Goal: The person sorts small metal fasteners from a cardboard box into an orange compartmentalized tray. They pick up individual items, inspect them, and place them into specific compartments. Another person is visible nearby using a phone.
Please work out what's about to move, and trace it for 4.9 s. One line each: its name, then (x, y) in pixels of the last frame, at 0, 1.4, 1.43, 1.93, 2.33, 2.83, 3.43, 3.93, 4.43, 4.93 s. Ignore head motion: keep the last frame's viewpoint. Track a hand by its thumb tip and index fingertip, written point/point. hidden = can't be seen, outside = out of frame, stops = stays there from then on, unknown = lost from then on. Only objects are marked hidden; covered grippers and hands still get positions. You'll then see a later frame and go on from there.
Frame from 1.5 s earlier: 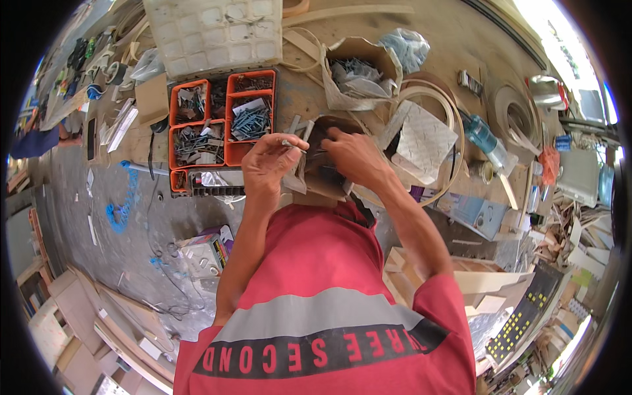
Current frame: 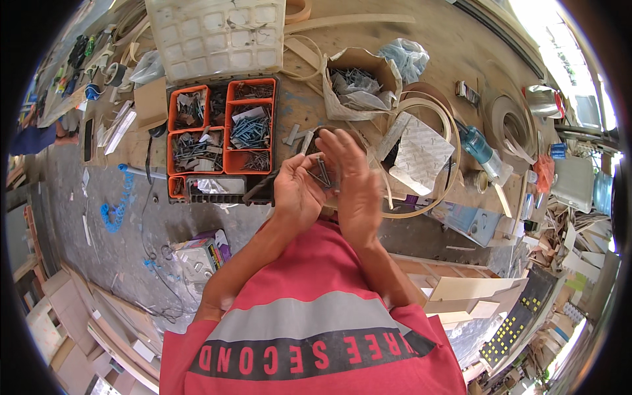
small flat metal bracket: hidden (332, 163) (340, 164) (354, 151) (349, 150) (219, 141) hidden hidden hidden hidden
small round metal fittings: hidden hidden hidden hidden hidden hidden (208, 156) (243, 167) (266, 164) (273, 178)
left hand: (302, 152)/(324, 153) (270, 154)/(272, 145) (274, 154)/(276, 146) (326, 162)/(322, 164) (325, 162)/(321, 164) (223, 141)/(220, 139) (199, 154)/(203, 154) (233, 167)/(232, 163) (258, 167)/(263, 151) (261, 157)/(279, 162)
right hand: (384, 170)/(339, 135) (336, 171)/(335, 157) (339, 171)/(340, 155) (360, 156)/(370, 144) (355, 157)/(364, 144) (346, 165)/(344, 155) (340, 172)/(338, 170) (344, 170)/(341, 168) (344, 154)/(346, 152) (321, 161)/(317, 155)

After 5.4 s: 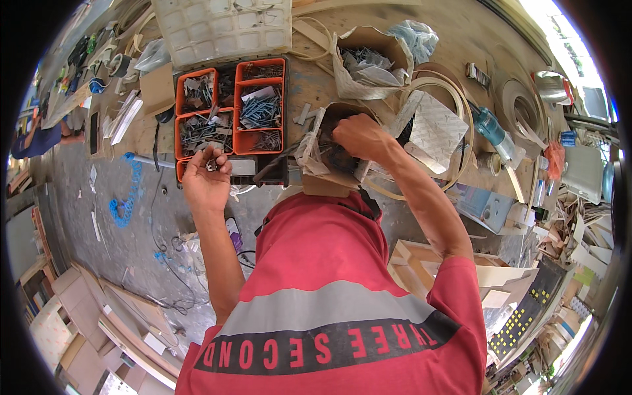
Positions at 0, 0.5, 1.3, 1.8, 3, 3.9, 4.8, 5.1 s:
small round metal fittings: (211, 164) (181, 155) hidden hidden hidden hidden hidden hidden
left hand: (198, 154)/(209, 147) (166, 149)/(178, 139) (346, 145)/(347, 144) (341, 151)/(351, 149) (339, 134)/(349, 130) (345, 140)/(343, 141) (348, 122)/(353, 125) (352, 127)/(359, 128)
right hand: (350, 143)/(348, 141) (357, 132)/(350, 118) (434, 131)/(420, 125) (437, 148)/(425, 143) (403, 149)/(394, 149) (402, 153)/(393, 153) (405, 145)/(391, 139) (414, 143)/(392, 130)

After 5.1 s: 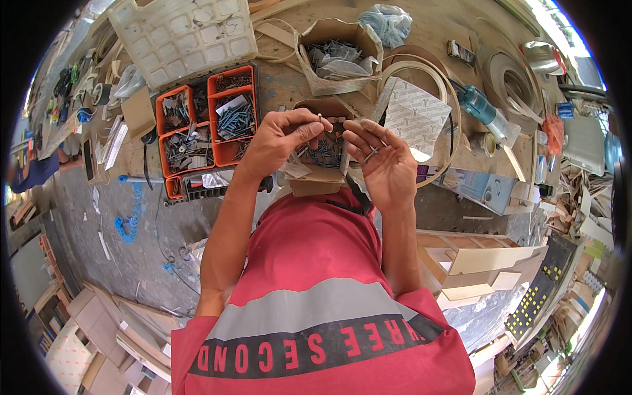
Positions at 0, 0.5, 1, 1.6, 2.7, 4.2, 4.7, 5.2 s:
silver screw: (320, 118) (301, 150) (270, 158) (195, 163) hidden hidden hidden hidden
silver screw: (372, 154) (357, 159) (279, 158) (200, 162) hidden hidden hidden hidden
left hand: (321, 125)/(330, 125) (283, 130)/(310, 130) (253, 142)/(288, 134) (178, 163)/(197, 144) (239, 83)/(261, 73) (286, 159)/(289, 138) (290, 159)/(289, 138) (313, 152)/(310, 135)
right hand: (391, 132)/(366, 122) (388, 144)/(355, 117) (411, 136)/(371, 120) (379, 137)/(357, 131) (377, 153)/(368, 148) (305, 155)/(304, 152) (315, 142)/(314, 135) (316, 151)/(311, 140)

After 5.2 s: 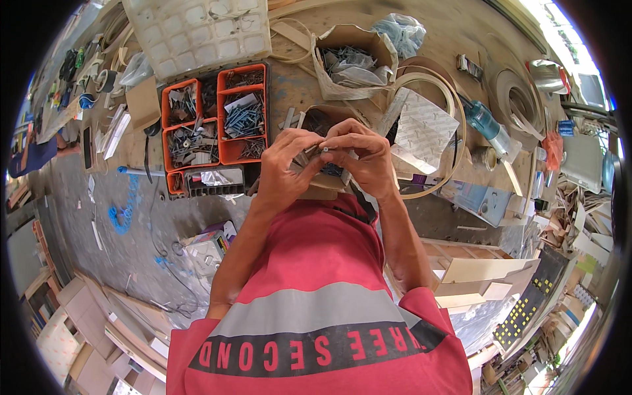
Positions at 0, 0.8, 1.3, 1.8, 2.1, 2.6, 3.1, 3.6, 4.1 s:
thin metal piece: (314, 149) (198, 128) hidden hidden hidden hidden hidden hidden hidden
left hand: (323, 157)/(321, 140) (211, 143)/(196, 133) (299, 171)/(293, 162) (298, 169)/(297, 158) (298, 168)/(298, 157) (299, 168)/(300, 156) stops
right hand: (326, 157)/(323, 145) (332, 145)/(320, 141) (330, 140)/(329, 138) (331, 144)/(326, 136) (329, 161)/(322, 157) (330, 156)/(323, 153) (334, 132)/(331, 128) (325, 147)/(323, 146) (331, 143)/(328, 139)

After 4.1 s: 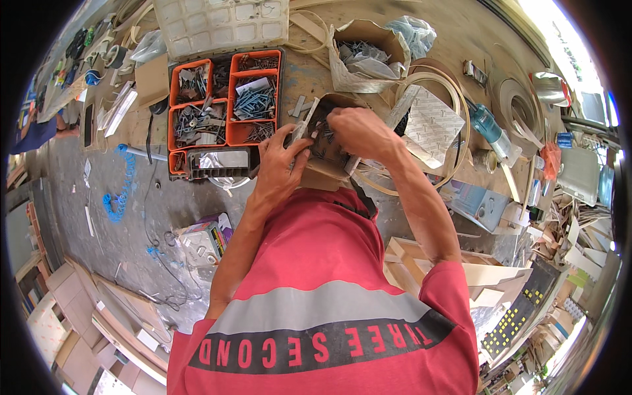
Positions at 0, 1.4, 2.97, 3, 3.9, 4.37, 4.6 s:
left hand: (306, 154)/(310, 142) (305, 154)/(309, 144) (305, 156)/(307, 146) (305, 157)/(307, 146) (304, 156)/(308, 144) (303, 140)/(307, 126) (302, 138)/(306, 126)
right hand: (338, 134)/(336, 129) (344, 146)/(338, 140) (325, 157)/(325, 157) (326, 158)/(326, 157) (380, 47)/(388, 42) (323, 141)/(325, 131) (339, 162)/(336, 157)

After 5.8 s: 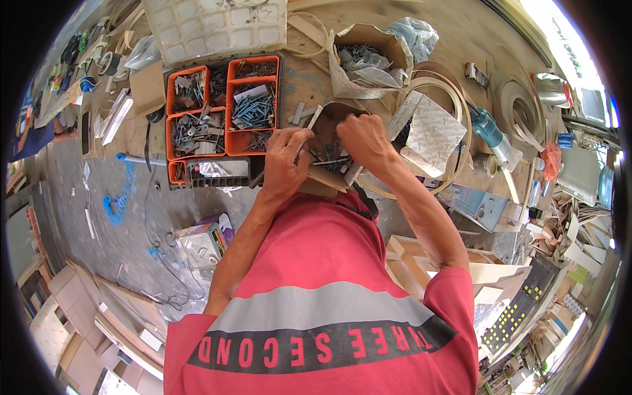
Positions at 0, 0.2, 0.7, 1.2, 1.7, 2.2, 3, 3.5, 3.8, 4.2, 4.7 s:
bunch of shiny metal brackets: hidden hidden hidden hidden hidden (356, 118) (393, 124) (397, 126) (394, 123) (369, 124) (319, 132)
left hand: (303, 148)/(310, 133) (303, 148)/(310, 134) (303, 146)/(310, 134) (304, 146)/(309, 134) (303, 147)/(309, 134) (310, 147)/(314, 133) (329, 147)/(335, 142) (337, 149)/(340, 143) (350, 144)/(343, 137) (320, 115)/(334, 117) (299, 104)/(330, 107)
right hand: (350, 136)/(350, 137) (358, 143)/(356, 142) (340, 175)/(338, 169) (337, 164)/(336, 155) (322, 151)/(323, 139) (358, 115)/(353, 104) (409, 122)/(403, 109) (415, 128)/(408, 113) (411, 125)/(405, 111) (393, 123)/(378, 110) (414, 127)/(372, 104)

